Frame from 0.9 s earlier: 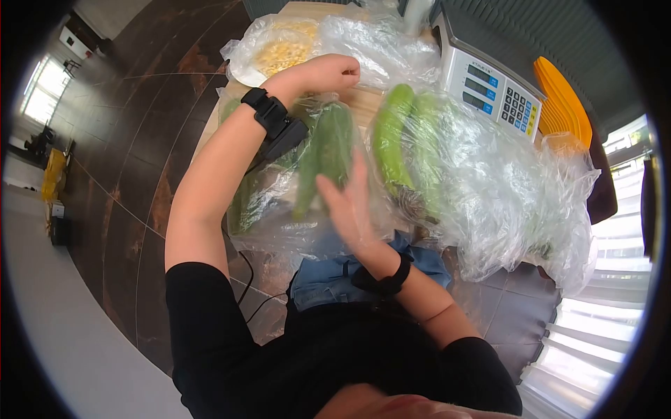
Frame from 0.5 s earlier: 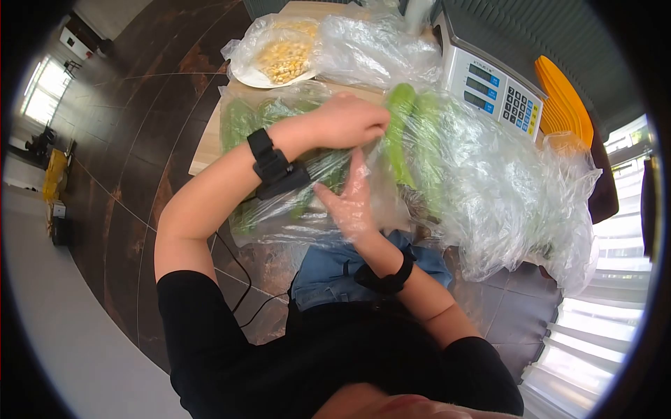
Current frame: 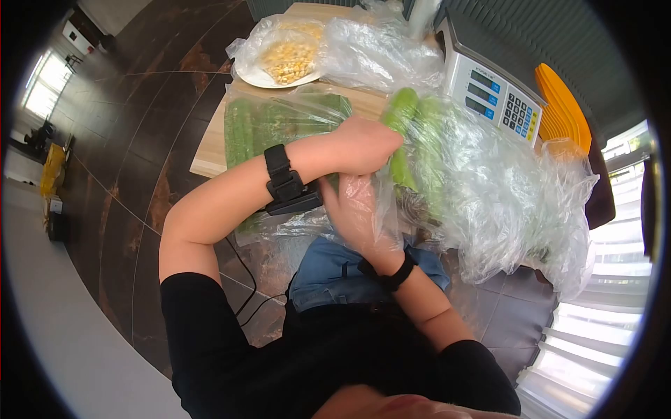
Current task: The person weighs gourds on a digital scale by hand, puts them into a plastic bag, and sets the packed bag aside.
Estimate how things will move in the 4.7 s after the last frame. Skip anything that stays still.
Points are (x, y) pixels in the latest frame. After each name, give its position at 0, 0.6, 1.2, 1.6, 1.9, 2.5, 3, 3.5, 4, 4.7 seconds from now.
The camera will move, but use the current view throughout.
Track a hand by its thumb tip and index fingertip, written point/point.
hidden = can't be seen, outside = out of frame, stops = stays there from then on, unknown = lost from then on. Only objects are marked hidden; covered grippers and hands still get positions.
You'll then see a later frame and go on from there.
clear plastic bag of dark green gourds: (294, 141) (295, 153) (293, 164) (289, 161) (285, 159) (285, 164) (299, 159) (395, 211) (596, 235) (599, 204)
left hand: (388, 152)/(382, 151) (380, 215)/(381, 198) (259, 174)/(246, 133) (257, 187)/(222, 150) (243, 149)/(225, 137) (243, 160)/(247, 147) (228, 177)/(256, 159) (291, 231)/(340, 191) (631, 238)/(628, 238) (611, 191)/(611, 193)
right hand: (326, 173)/(336, 157) (334, 187)/(347, 154) (340, 202)/(334, 165) (348, 214)/(361, 155) (312, 155)/(359, 126) (307, 162)/(343, 126) (330, 179)/(362, 130) (434, 271)/(459, 201) (607, 275)/(607, 244) (608, 216)/(606, 212)

